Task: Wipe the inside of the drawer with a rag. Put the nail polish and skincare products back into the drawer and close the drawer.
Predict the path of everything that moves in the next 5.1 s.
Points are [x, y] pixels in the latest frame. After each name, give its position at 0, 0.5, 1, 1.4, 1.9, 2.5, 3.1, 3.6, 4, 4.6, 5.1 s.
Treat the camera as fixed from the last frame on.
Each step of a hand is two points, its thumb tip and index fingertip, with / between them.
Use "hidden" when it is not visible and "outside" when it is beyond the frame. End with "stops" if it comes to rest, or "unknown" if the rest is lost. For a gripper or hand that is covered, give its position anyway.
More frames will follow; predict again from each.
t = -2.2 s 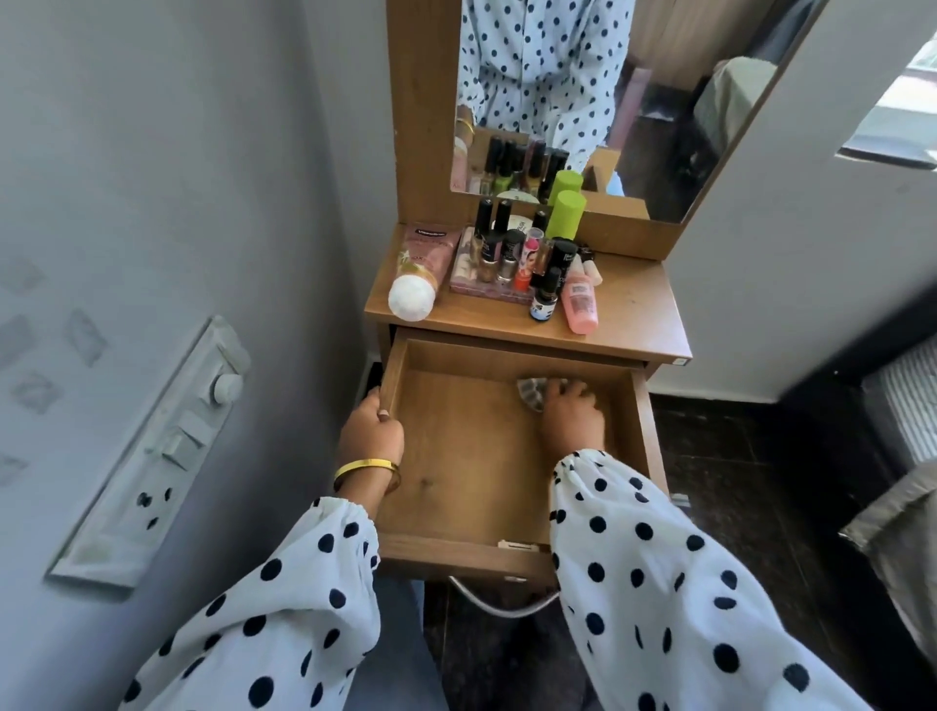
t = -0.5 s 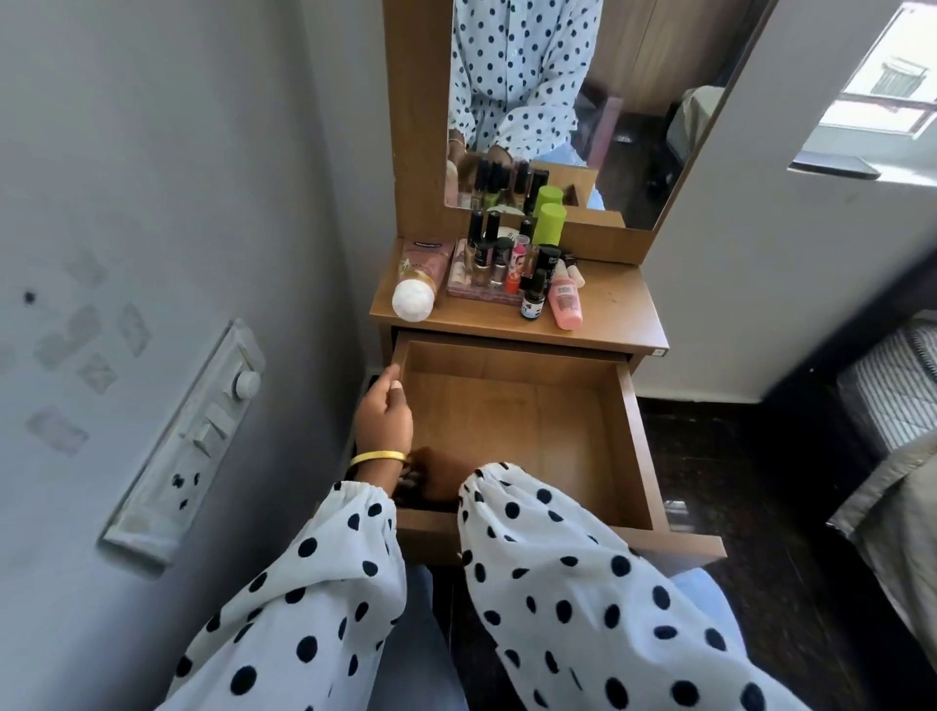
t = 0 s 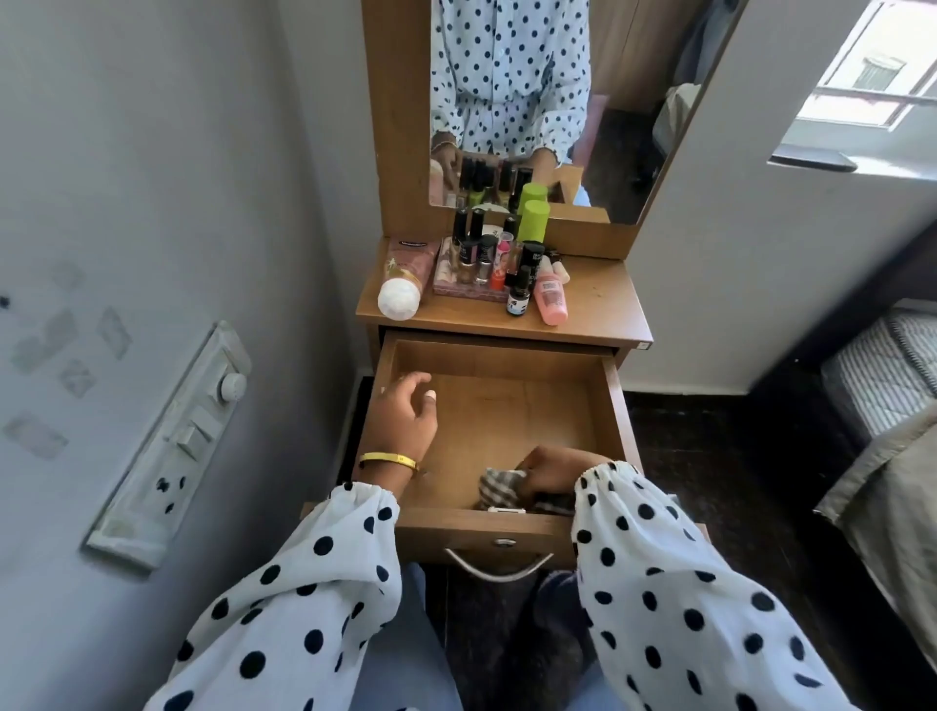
checkered rag: [505, 488] [504, 418] [481, 417] [493, 437] [492, 443] [483, 440] [489, 425] [492, 418] [510, 416] [613, 309] [600, 297]
left hand: [428, 388]/[427, 372] [465, 405]/[467, 404] [480, 416]/[481, 416] [490, 426]/[494, 426] [488, 388]/[495, 416] [469, 389]/[473, 407] [475, 415]/[476, 411] [482, 417]/[479, 406] [498, 416]/[494, 405] [586, 331]/[582, 307] [580, 340]/[586, 313]
right hand: [522, 499]/[525, 504] [503, 415]/[516, 400] [511, 424]/[495, 394] [521, 411]/[522, 405] [523, 403]/[519, 397] [491, 426]/[493, 425] [500, 426]/[503, 409] [503, 423]/[512, 409] [527, 420]/[529, 403] [635, 308]/[637, 302] [615, 324]/[601, 309]

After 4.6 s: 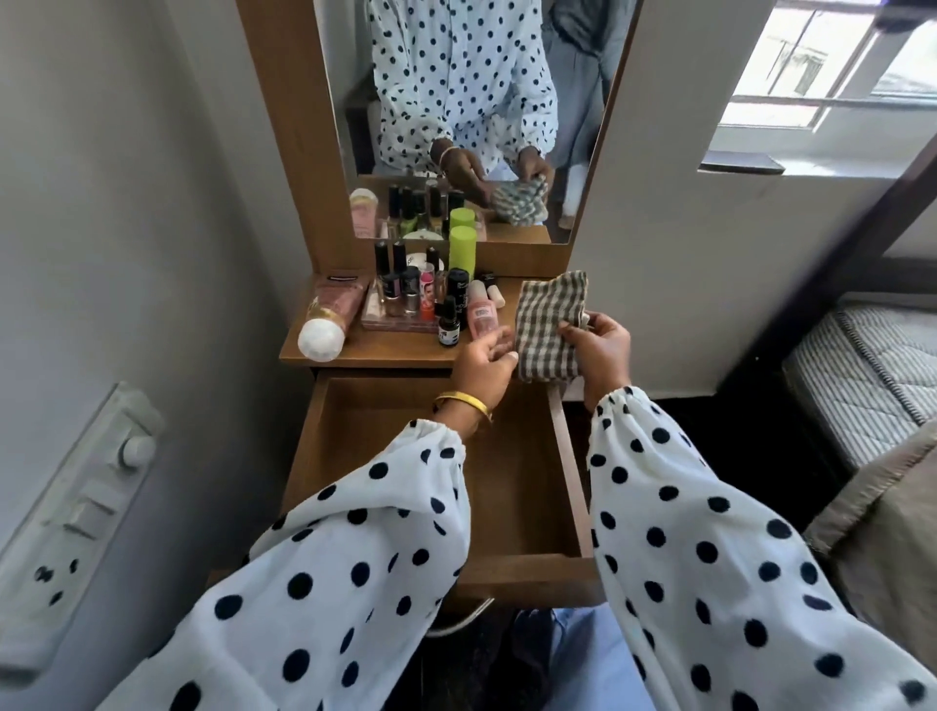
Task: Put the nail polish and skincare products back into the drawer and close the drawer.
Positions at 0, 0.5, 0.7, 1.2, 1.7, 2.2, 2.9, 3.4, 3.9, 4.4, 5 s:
checkered rag: [549, 327] [536, 315] [537, 308] [537, 290] [544, 298] stops
dark red nail polish bottle: [391, 295] [391, 295] [391, 295] [391, 295] [391, 295] [391, 295] [385, 288] [353, 332] [364, 405] [345, 414] [337, 395]
grey-brown nail polish bottle: [411, 292] [411, 292] [411, 292] [411, 292] [411, 292] [411, 292] [406, 288] [387, 328] [403, 416] [386, 415] [362, 395]
pink lip balm with red cap: [427, 293] [427, 293] [427, 293] [427, 293] [427, 293] [427, 293] [422, 328] [418, 357] [393, 524] stops
left hand: [512, 357]/[509, 330] [510, 365]/[516, 335] [513, 359]/[516, 331] [510, 332]/[517, 310] [405, 289]/[417, 271] [366, 278]/[370, 258] [389, 290]/[383, 264] [356, 340]/[347, 310] [365, 413]/[359, 386] [347, 417]/[341, 391] [330, 398]/[328, 382]
right hand: [561, 328]/[565, 321] [545, 344]/[531, 330] [544, 331]/[533, 316] [542, 313]/[529, 298] [462, 266]/[452, 247] [409, 272]/[407, 249] [414, 274]/[407, 254] [390, 327]/[389, 302] [410, 419]/[407, 401] [394, 419]/[391, 402] [369, 403]/[363, 385]

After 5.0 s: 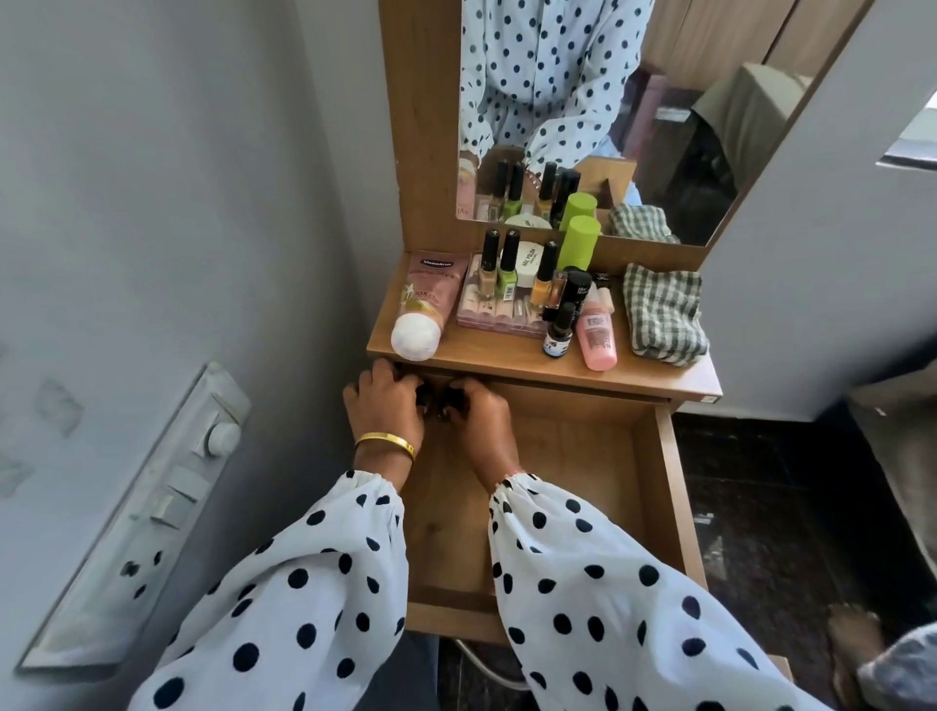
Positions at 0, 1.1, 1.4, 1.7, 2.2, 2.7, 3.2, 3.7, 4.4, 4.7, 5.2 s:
pink lip balm with red cap: [478, 555] [478, 555] [480, 564] [491, 549] [494, 482] [509, 472] [498, 435] [520, 355] [515, 371] [539, 403] [563, 444]
black cosmetic stick: [574, 289] [574, 289] [574, 289] [574, 289] [574, 289] [574, 289] [574, 289] [576, 288] [615, 289] [640, 335] [631, 411]
left hand: [415, 398]/[412, 378] [432, 415]/[427, 387] [467, 444]/[466, 423] [461, 465]/[467, 457] [470, 472]/[485, 487] [476, 467]/[479, 456] [482, 428]/[486, 417] [518, 354]/[512, 331] [503, 367]/[495, 340] [517, 386]/[527, 370] [548, 430]/[548, 409]
right hand: [455, 408]/[449, 385] [492, 451]/[493, 443] [471, 524]/[489, 502] [483, 530]/[487, 500] [498, 464]/[504, 445] [514, 456]/[515, 454] [556, 392]/[558, 393] [597, 293]/[583, 243] [636, 288]/[654, 265] [674, 336]/[676, 334] [663, 394]/[667, 384]

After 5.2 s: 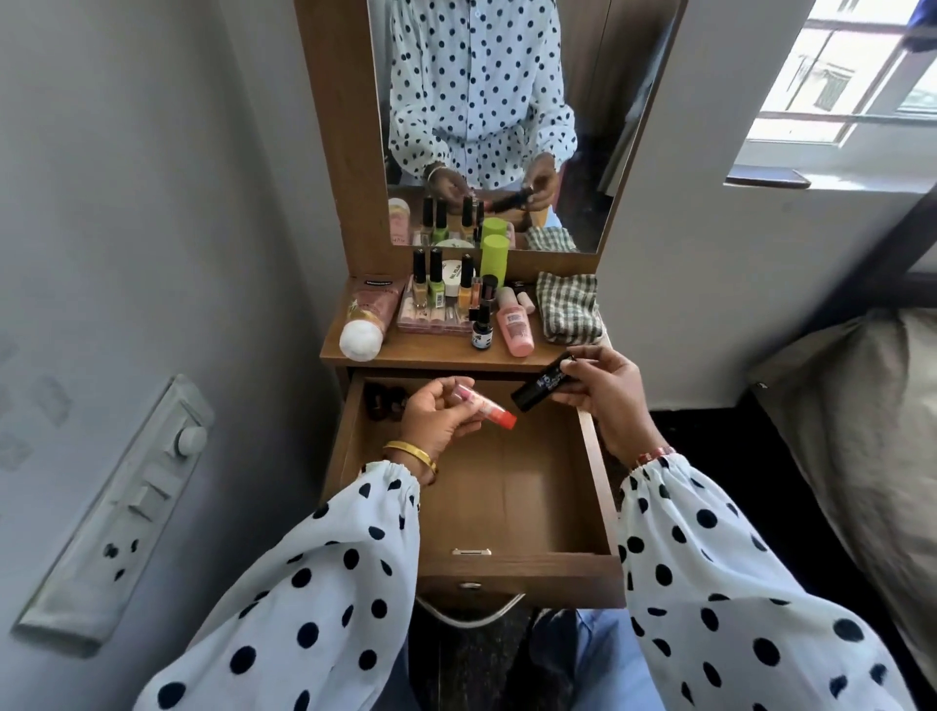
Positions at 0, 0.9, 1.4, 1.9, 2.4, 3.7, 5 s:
pink lip balm with red cap: [483, 406] [525, 407] [539, 401] [540, 401] [538, 401] [542, 410] [542, 410]
black cosmetic stick: [543, 383] [558, 401] [559, 399] [559, 400] [555, 393] hidden [559, 407]
small pink bottle: [514, 324] [514, 324] [514, 324] [514, 324] [514, 324] [525, 310] [455, 453]
small dark bottle with white label: [482, 330] [482, 330] [482, 330] [482, 330] [482, 330] [477, 324] [425, 441]
left hand: [477, 404]/[475, 387] [531, 419]/[529, 399] [540, 415]/[541, 400] [544, 411]/[540, 399] [532, 404]/[533, 393] [487, 323]/[470, 315] [419, 426]/[431, 427]
right hand: [563, 364]/[565, 355] [571, 412]/[571, 400] [572, 414]/[572, 400] [574, 417]/[570, 394] [560, 408]/[560, 386] [532, 334]/[545, 332] [481, 462]/[469, 468]

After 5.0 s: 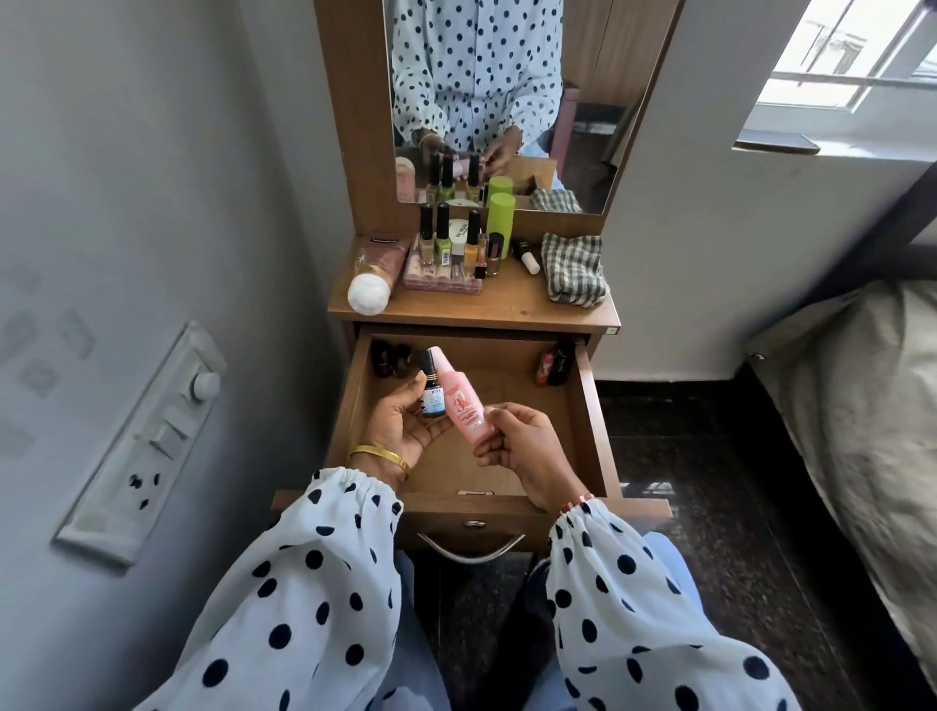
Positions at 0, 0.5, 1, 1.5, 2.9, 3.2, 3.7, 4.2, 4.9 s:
small pink bottle: [461, 399] [471, 407] [507, 467] [499, 479] stops
small dark bottle with white label: [432, 390] [436, 394] [432, 402] [449, 413] [561, 436] stops
left hand: [425, 377]/[437, 377] [428, 380]/[441, 380] [432, 392]/[440, 388] [451, 405]/[457, 400] [468, 418]/[479, 421] [461, 412]/[474, 415] [447, 395]/[462, 395] [368, 283]/[346, 273] [374, 334]/[346, 318]
right hand: [485, 410]/[474, 416] [480, 413]/[474, 417] [528, 474]/[520, 455] [512, 460]/[507, 442] [587, 423]/[576, 421] [588, 414]/[575, 411] [525, 374]/[530, 380] [436, 303]/[435, 304] [400, 309]/[403, 305]

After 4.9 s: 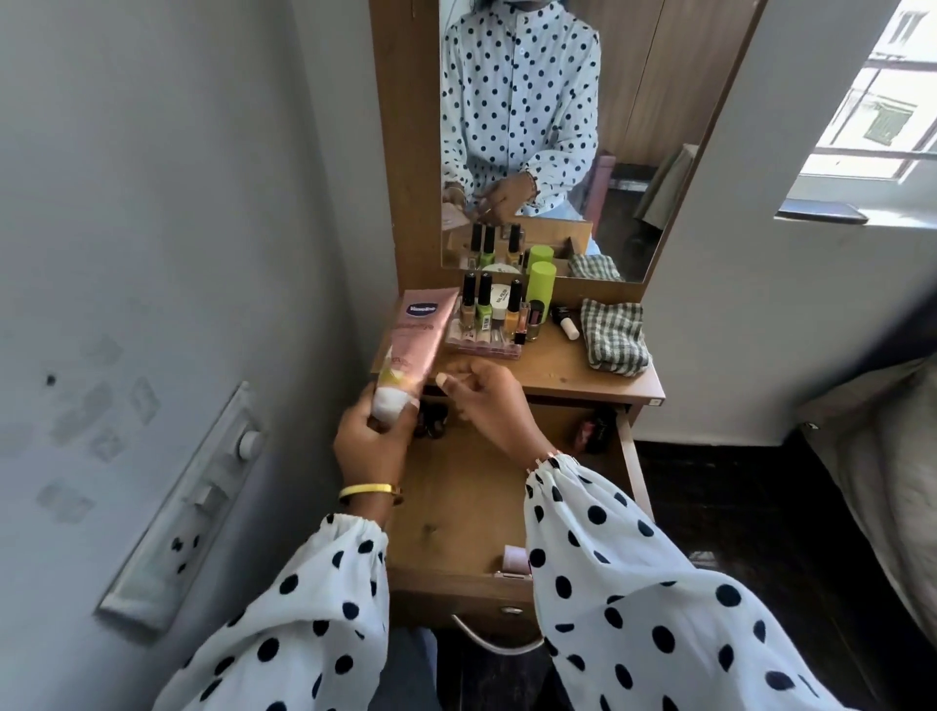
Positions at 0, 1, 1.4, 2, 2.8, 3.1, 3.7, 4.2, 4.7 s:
small pink bottle: [517, 560] [517, 560] [517, 560] [517, 560] [517, 560] [517, 560] [554, 584] [571, 567] [556, 574]
pink Vaseline tube: [411, 349] [473, 405] [464, 476] [475, 473] [484, 530] [491, 538] [488, 545] stops
left hand: [412, 401]/[385, 384] [444, 467]/[440, 440] [423, 445]/[423, 438] [431, 450]/[437, 446] [445, 536]/[456, 493] [461, 552]/[474, 501] [457, 556]/[472, 509] [451, 551]/[469, 514] [457, 556]/[466, 514]
right hand: [439, 379]/[442, 374] [476, 411]/[483, 400] [472, 461]/[458, 451] [478, 472]/[477, 454] [531, 517]/[534, 516] [532, 523]/[534, 526] [543, 553]/[553, 550] [562, 550]/[556, 520] [566, 556]/[542, 544]

